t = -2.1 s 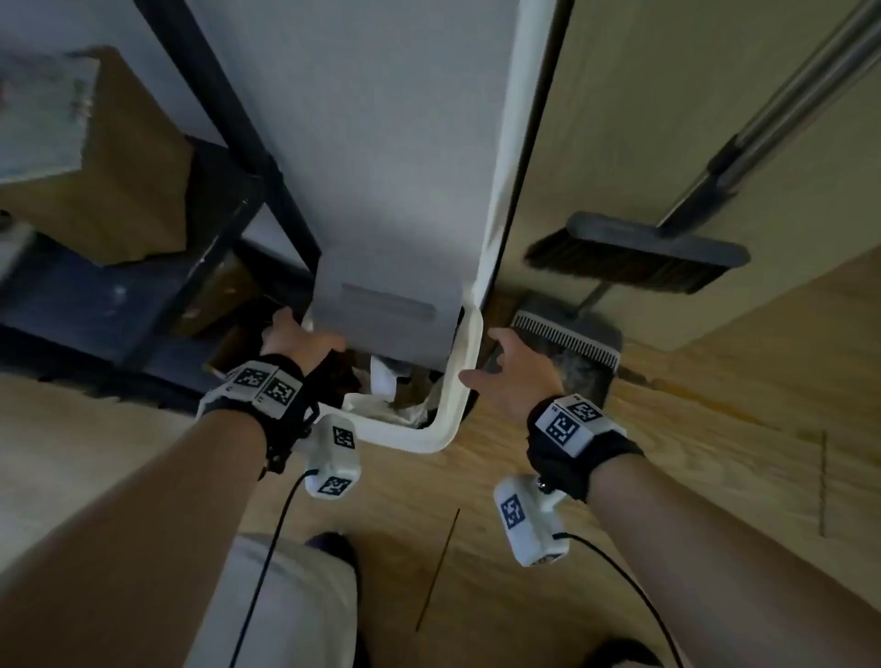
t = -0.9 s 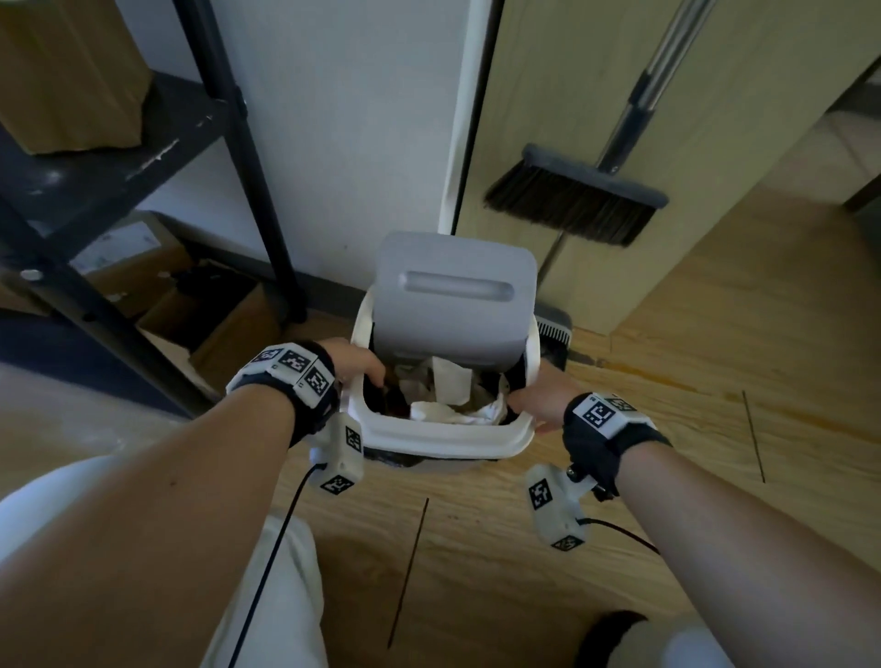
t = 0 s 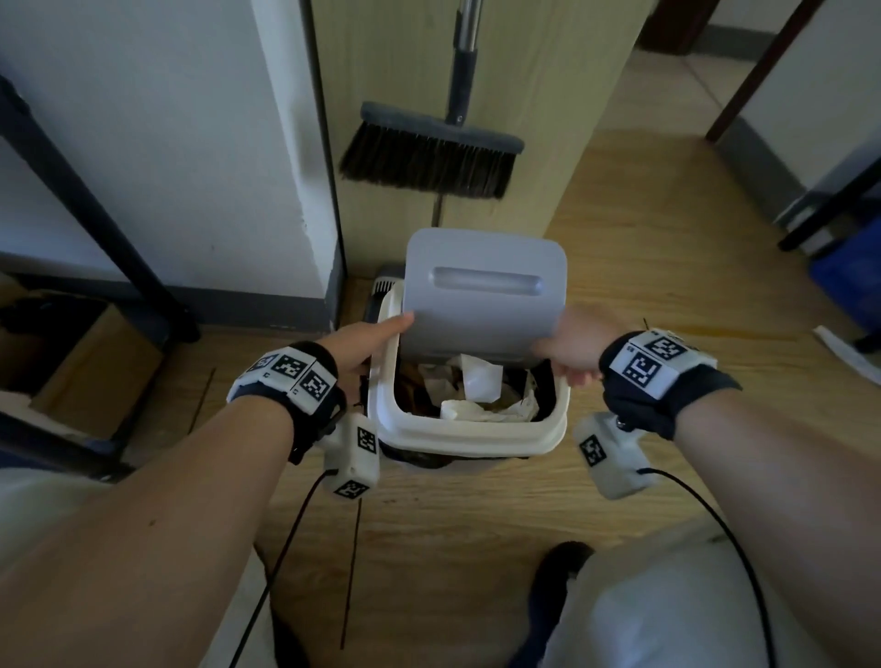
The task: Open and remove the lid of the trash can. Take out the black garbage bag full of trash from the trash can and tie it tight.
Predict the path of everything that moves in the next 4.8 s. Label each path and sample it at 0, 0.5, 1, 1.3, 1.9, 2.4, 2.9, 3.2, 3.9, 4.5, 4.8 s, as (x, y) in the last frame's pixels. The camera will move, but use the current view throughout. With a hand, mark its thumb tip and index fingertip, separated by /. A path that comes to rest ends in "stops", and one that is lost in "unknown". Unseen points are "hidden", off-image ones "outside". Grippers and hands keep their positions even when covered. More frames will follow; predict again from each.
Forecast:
gray and white swing lid: (479, 320) (481, 302) (494, 297) (495, 289) (489, 310) (664, 318) (662, 430) (627, 450) (580, 477) stops
gray plastic trash can: (468, 424) (419, 424) (424, 429) (441, 377) stops
full black garbage bag: (472, 393) (405, 351) (405, 351) (405, 351) (405, 351) (405, 351) (405, 351) (405, 351) (405, 351) (457, 379) (449, 392)
left hand: (418, 314)/(391, 337) (359, 358)/(369, 357) (365, 367)/(370, 359) (412, 356)/(398, 327) (416, 333)/(415, 319) (596, 336)/(568, 286) (619, 421)/(602, 398) (592, 432)/(577, 411) (588, 326)/(580, 305) (371, 324)/(372, 321) (351, 347)/(347, 349)
right hand: (536, 346)/(552, 374) (374, 342)/(387, 361) (381, 330)/(391, 342) (402, 332)/(397, 347) (565, 302)/(595, 245) (765, 356)/(766, 329) (737, 463)/(743, 449) (693, 474)/(699, 462) (652, 344)/(636, 353) (492, 310)/(477, 305) (415, 328)/(414, 287)

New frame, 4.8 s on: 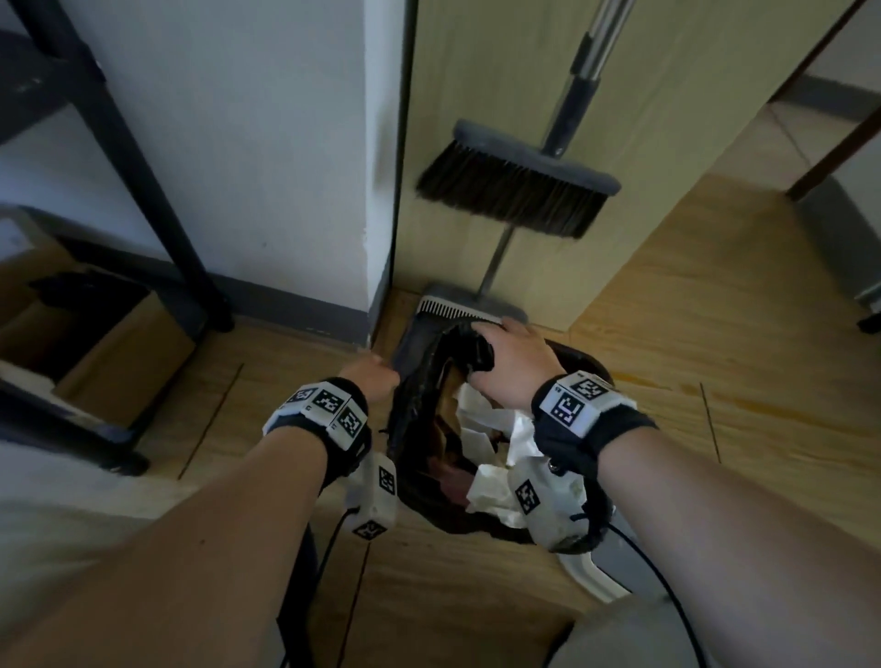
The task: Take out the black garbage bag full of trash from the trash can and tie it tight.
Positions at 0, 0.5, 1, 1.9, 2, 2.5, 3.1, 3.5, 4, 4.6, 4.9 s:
full black garbage bag: (482, 434) (482, 448) (478, 439) (490, 439) (490, 438) (526, 446) (503, 445) (497, 445) (530, 444) (523, 424) (526, 421)
left hand: (394, 381)/(388, 378) (407, 409)/(399, 427) (425, 373)/(432, 377) (456, 387)/(440, 411) (468, 380)/(464, 407) (592, 372)/(567, 386) (623, 451)/(608, 436) (612, 445)/(590, 434) (614, 436)/(601, 439) (619, 380)/(606, 378) (627, 285)/(615, 296)
right hand: (470, 375)/(473, 326) (468, 364)/(467, 327) (460, 372)/(463, 340) (476, 375)/(478, 373) (482, 380)/(487, 384) (614, 379)/(592, 371) (602, 461)/(610, 463) (595, 470)/(601, 461) (654, 491)/(650, 487) (699, 395)/(665, 371) (709, 337)/(676, 318)

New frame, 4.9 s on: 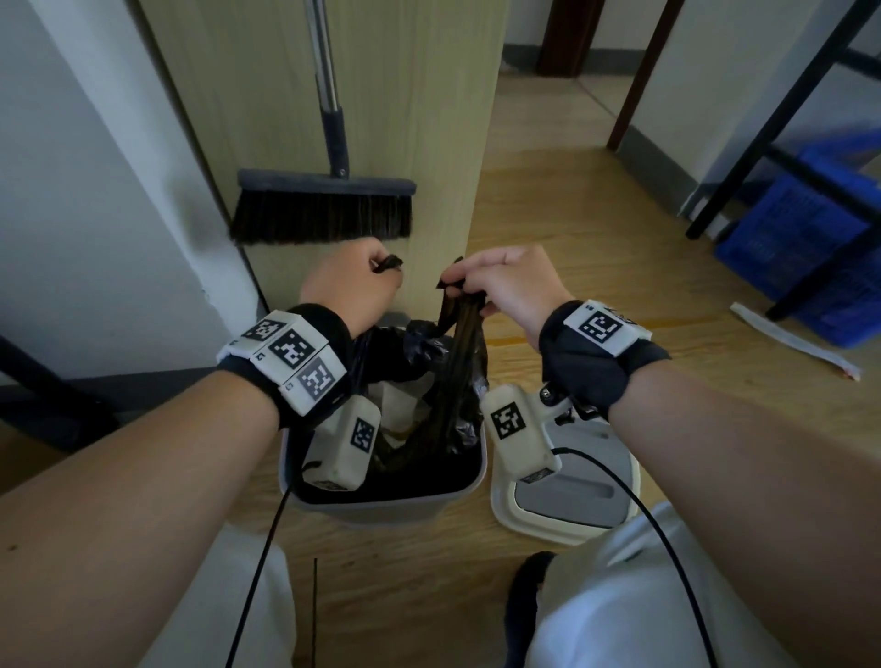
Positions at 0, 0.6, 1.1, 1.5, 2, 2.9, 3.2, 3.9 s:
full black garbage bag: (410, 406) (387, 388) (391, 387) (393, 385) (397, 393) (382, 394) stops
left hand: (401, 264)/(400, 275) (337, 250)/(349, 242) (397, 289)/(411, 233) (413, 299)/(403, 298) (381, 253)/(394, 284) (369, 275)/(369, 293) (366, 294)/(378, 285) (370, 291)/(380, 302)
right hand: (472, 283)/(443, 277) (437, 260)/(389, 209) (393, 223)/(386, 220) (397, 231)/(386, 219) (390, 272)/(397, 276) (367, 281)/(364, 311) (386, 337)/(380, 330) (371, 311)/(364, 282)

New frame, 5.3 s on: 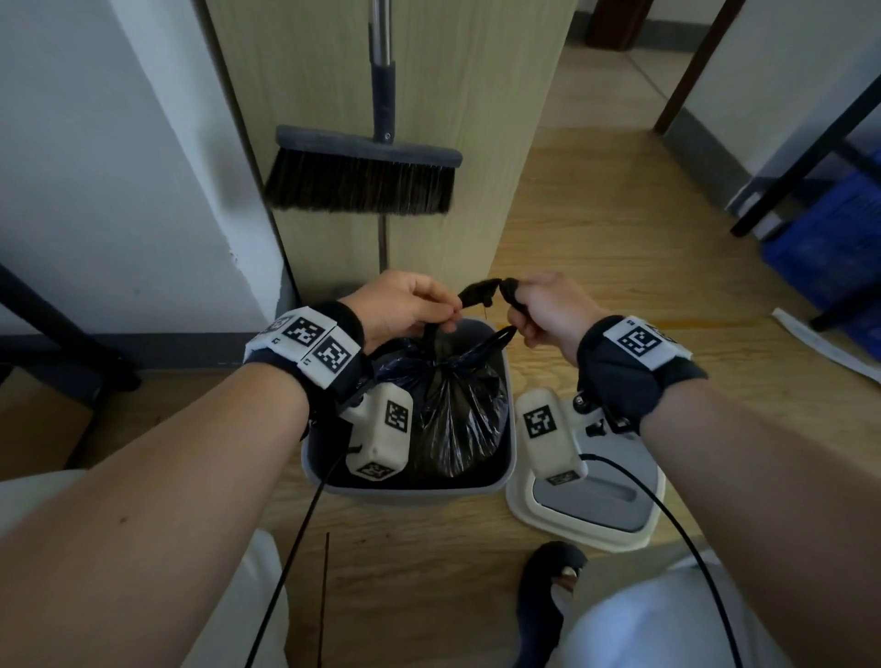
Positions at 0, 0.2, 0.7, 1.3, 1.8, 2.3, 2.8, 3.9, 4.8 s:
full black garbage bag: (440, 406) (443, 405) (444, 405) (442, 397) (426, 399) (427, 393) (425, 392) (424, 392) (424, 406)
left hand: (452, 306)/(461, 305) (446, 325)/(454, 314) (462, 337)/(469, 331) (451, 311)/(445, 328) (436, 307)/(440, 323) (433, 290)/(436, 301) (430, 291)/(431, 298) (424, 318)/(419, 330) (411, 345)/(408, 347)
right hand: (516, 292)/(501, 296) (525, 298)/(511, 300) (518, 224)/(507, 225) (456, 337)/(455, 304) (496, 281)/(497, 274) (441, 328)/(430, 314) (423, 323)/(417, 327) (442, 325)/(437, 323) (450, 364)/(453, 368)

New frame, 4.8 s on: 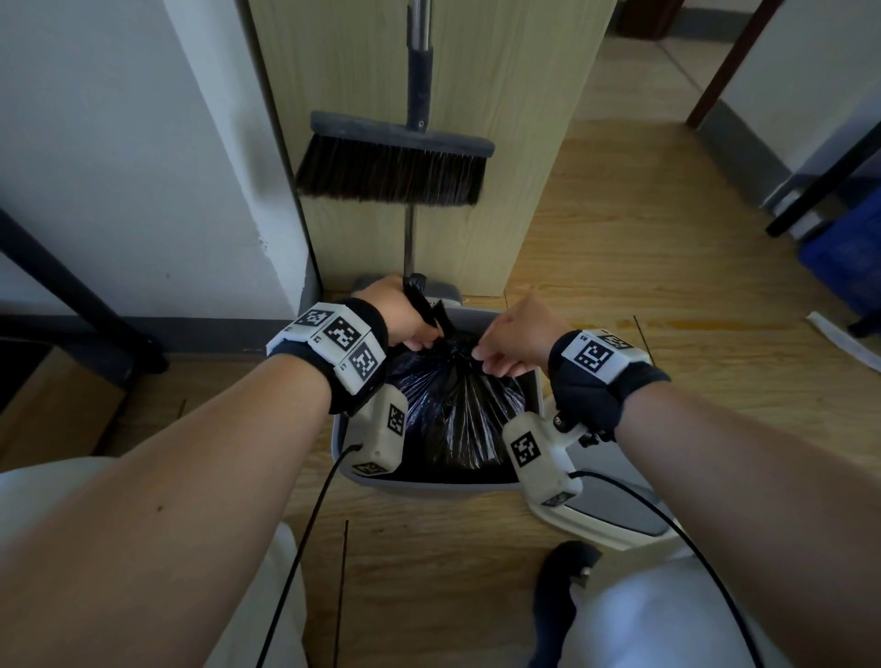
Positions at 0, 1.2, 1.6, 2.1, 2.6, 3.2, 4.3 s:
full black garbage bag: (452, 399) (427, 399) (432, 376) (448, 339) (510, 278) (636, 137) (534, 288)
left hand: (440, 337)/(437, 340) (383, 385)/(384, 337) (393, 383)/(393, 334) (411, 235)/(416, 252) (469, 117)/(478, 138) outside (508, 280)/(510, 259)
right hand: (478, 358)/(482, 362) (441, 345)/(437, 354) (434, 294)/(429, 303) (459, 210)/(447, 185) (607, 115)/(586, 125) outside (539, 269)/(529, 251)

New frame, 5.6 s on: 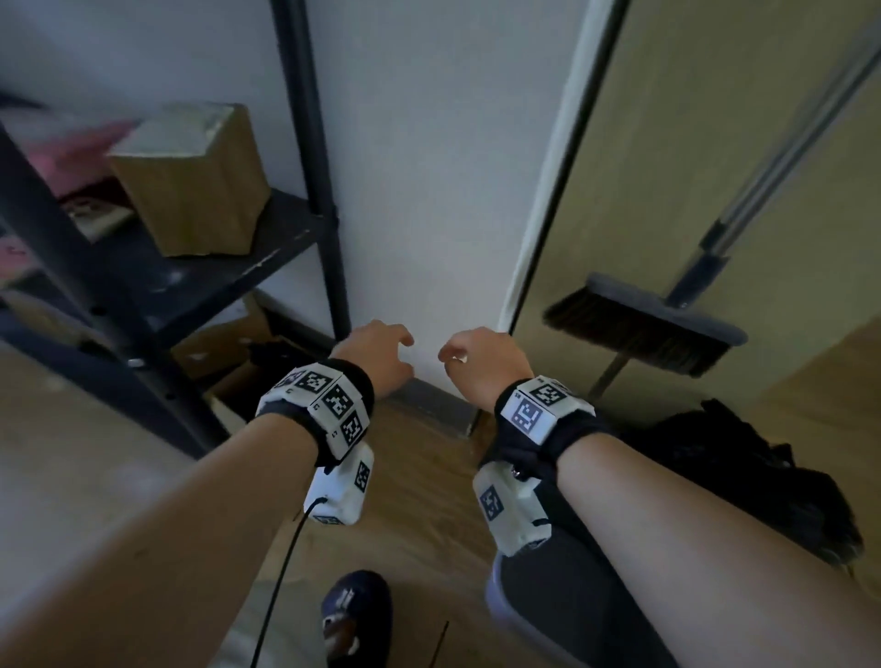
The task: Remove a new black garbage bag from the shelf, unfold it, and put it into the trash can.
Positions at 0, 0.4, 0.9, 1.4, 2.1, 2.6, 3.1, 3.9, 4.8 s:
empty black garbage bag: hidden (289, 362) (282, 351) (361, 297) (675, 382) (731, 448) (730, 485) (659, 536) (679, 500)
left hand: (411, 366)/(409, 339) (287, 381)/(279, 366) (282, 371)/(275, 352) (352, 325)/(352, 324) (714, 369)/(724, 376) (739, 418)/(713, 430) (689, 489)/(683, 489) (641, 491)/(691, 452) (721, 457)/(666, 458)
right hand: (452, 356)/(434, 357) (328, 356)/(311, 357) (295, 357)/(285, 358) (374, 280)/(369, 264) (673, 465)/(687, 415) (739, 465)/(726, 437) (767, 495)/(760, 465) (706, 523)/(709, 460) (733, 472)/(714, 469)

